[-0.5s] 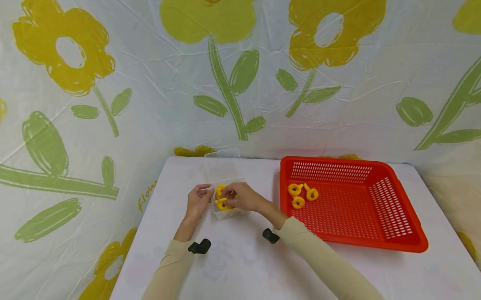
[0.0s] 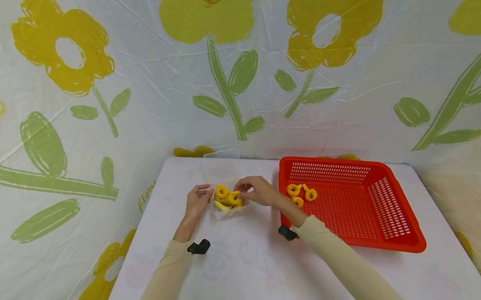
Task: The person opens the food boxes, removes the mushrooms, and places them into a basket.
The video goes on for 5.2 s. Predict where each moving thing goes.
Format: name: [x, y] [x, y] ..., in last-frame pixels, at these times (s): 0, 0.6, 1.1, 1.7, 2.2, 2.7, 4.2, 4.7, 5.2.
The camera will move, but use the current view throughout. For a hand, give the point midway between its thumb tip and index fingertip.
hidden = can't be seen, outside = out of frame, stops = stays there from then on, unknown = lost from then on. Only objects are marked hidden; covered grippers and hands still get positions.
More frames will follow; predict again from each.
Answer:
small yellow ring-capped mushroom: [234, 198] [255, 188] [280, 178] [304, 179] [305, 186] stops
right hand: [244, 194] [265, 184] [292, 177] [315, 178] [316, 184] [317, 183] [269, 174] [247, 183] [235, 189]

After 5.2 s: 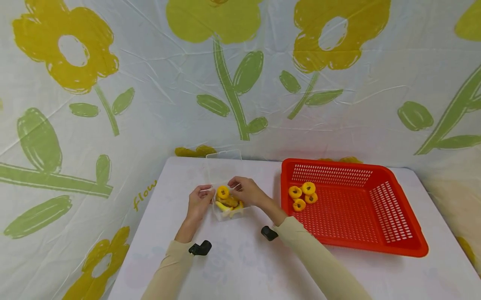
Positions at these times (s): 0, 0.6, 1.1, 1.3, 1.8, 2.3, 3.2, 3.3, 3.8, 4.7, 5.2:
small yellow ring-capped mushroom: [223, 193] [222, 195] [232, 193] [237, 189] [254, 183] [275, 181] [301, 197] [301, 202] [300, 220] stops
right hand: [237, 190] [232, 192] [242, 190] [247, 186] [264, 182] [286, 180] [311, 196] [311, 200] [308, 218] [298, 201] [278, 191]

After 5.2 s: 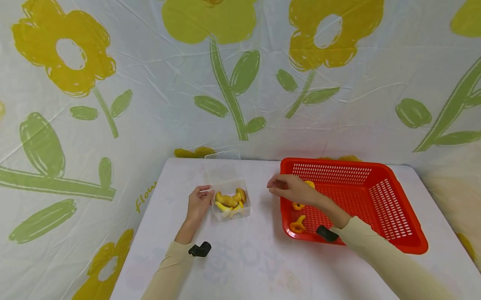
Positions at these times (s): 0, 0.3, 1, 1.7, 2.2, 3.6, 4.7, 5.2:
large tan mushroom: [225, 200] [225, 200] [225, 200] [223, 198] [224, 197] [261, 182] [311, 198] [313, 214]
right hand: [277, 191] [265, 185] [243, 187] [232, 198] [235, 199] [272, 182] [320, 199] [322, 215]

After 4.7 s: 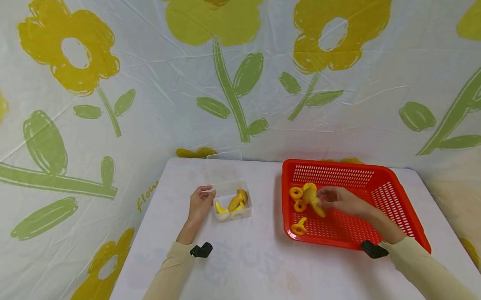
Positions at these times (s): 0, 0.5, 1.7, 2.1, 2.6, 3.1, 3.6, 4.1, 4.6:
large tan mushroom: [313, 201] [315, 217] [320, 217] stops
right hand: [323, 202] [324, 217] [305, 192] [288, 185] [266, 185] [243, 193] [231, 203] [228, 206] [229, 200]

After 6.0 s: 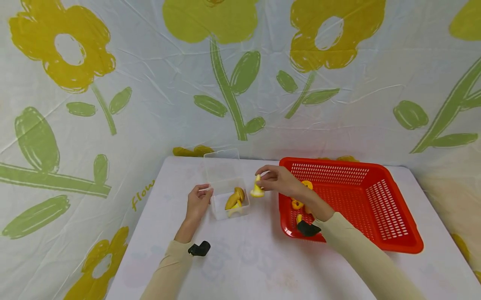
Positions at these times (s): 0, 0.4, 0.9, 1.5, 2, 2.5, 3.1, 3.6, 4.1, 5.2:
pale yellow trumpet mushroom: [257, 188] [276, 184] [290, 189] [297, 204] [295, 213] stops
right hand: [265, 180] [283, 178] [297, 181] [302, 198] [299, 206] [297, 201] [289, 181] [270, 176] [249, 182] [235, 199]

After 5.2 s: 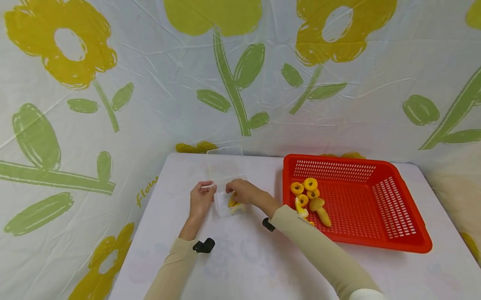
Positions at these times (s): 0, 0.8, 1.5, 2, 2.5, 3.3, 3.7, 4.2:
large tan mushroom: [233, 201] [231, 200] [235, 185] [244, 181] [263, 180] [305, 180] [319, 183] [326, 187]
right hand: [238, 197] [237, 200] [237, 183] [250, 175] [270, 173] [314, 173] [327, 176] [334, 180]

